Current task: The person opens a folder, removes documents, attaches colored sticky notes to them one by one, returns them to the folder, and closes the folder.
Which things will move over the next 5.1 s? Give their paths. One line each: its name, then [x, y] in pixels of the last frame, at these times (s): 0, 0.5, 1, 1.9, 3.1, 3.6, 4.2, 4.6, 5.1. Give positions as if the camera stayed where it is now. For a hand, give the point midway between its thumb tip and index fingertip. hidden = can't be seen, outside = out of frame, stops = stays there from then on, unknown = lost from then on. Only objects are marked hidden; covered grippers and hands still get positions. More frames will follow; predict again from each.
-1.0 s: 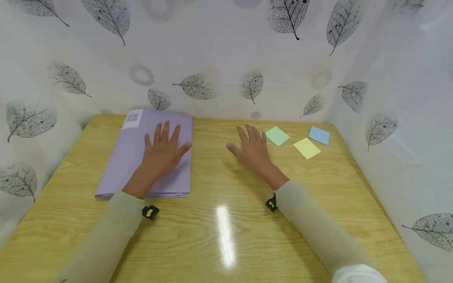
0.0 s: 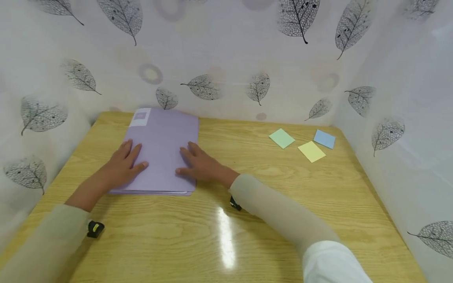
purple folder: [160, 152] [165, 153] [186, 155] [225, 157] [230, 157] [231, 156] [230, 147] [214, 143] [182, 147]
left hand: [142, 153] [151, 157] [174, 163] [215, 165] [230, 187] [229, 184] [217, 178] [196, 175] [168, 190]
right hand: [178, 159] [178, 165] [201, 170] [240, 173] [252, 167] [261, 157] [251, 172] stops

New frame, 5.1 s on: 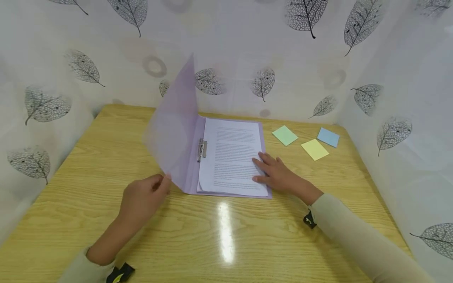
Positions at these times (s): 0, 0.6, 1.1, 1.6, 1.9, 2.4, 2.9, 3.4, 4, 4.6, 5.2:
purple folder: [185, 141] [185, 140] [178, 142] [178, 146] [177, 144] [175, 140] [173, 140] [172, 141] [168, 139] [164, 141] [164, 139]
left hand: [170, 185] [174, 177] [154, 158] [170, 165] [186, 160] [197, 151] [199, 154] [199, 155] [196, 146] [199, 129] [202, 126]

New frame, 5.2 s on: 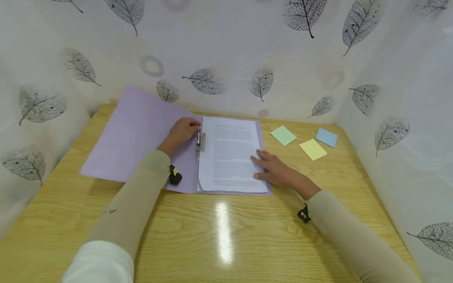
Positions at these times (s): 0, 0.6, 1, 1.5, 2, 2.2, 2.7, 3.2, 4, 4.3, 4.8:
purple folder: [161, 140] [162, 140] [167, 144] [167, 144] [167, 145] [167, 143] [168, 143] [167, 143] [125, 136] [106, 132] [88, 126]
left hand: [199, 126] [199, 127] [196, 149] [168, 177] [159, 177] [165, 173] [165, 171] [161, 169] [110, 159] [88, 155] [65, 149]

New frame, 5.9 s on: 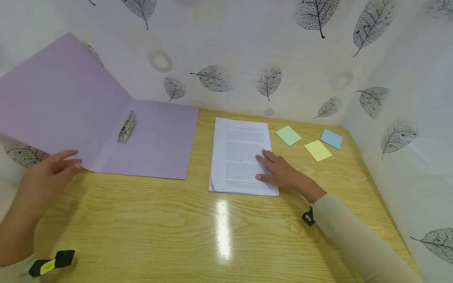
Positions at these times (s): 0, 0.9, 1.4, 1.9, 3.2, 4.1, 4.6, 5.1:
green sticky note pad: [289, 135] [289, 135] [289, 135] [289, 135] [287, 135] [286, 141] [285, 140] [256, 134]
left hand: [78, 154] [214, 158] [214, 162] [214, 166] unknown
right hand: [258, 166] [257, 166] [257, 167] [258, 167] [289, 136] [292, 139] [291, 136] [262, 133]

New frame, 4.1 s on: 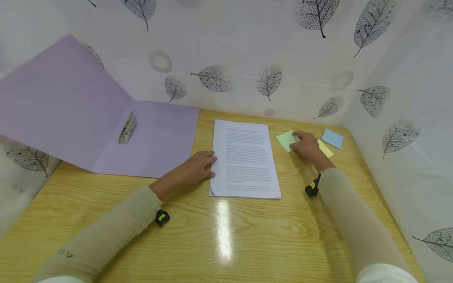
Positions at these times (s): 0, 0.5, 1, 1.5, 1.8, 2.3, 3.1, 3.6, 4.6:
green sticky note pad: [287, 141] [286, 140] [257, 134] [243, 136] [245, 136] [244, 136] [246, 150] [246, 149] [236, 141]
single green sticky note: hidden hidden hidden hidden hidden hidden [246, 141] [251, 143] [262, 132]
right hand: [293, 139] [292, 136] [263, 134] [244, 141] [246, 143] [248, 143] [247, 141] [253, 139] [270, 133]

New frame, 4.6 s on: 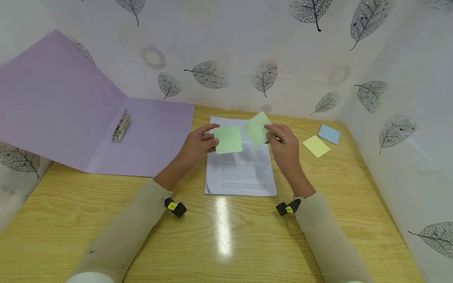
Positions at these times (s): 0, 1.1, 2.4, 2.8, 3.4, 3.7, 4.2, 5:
green sticky note pad: [228, 139] [138, 193] [138, 193] [138, 193] [138, 193] [138, 193] hidden hidden
single green sticky note: [258, 129] [268, 136] [251, 141] [245, 147] [242, 153] [237, 157] [231, 164] [226, 170]
left hand: [218, 133] [135, 187] [245, 133] [240, 136] [235, 141] [229, 146] [223, 153] [216, 160]
right hand: [265, 130] [276, 137] [248, 149] [251, 145] [253, 143] [248, 148] [240, 155] [235, 161]

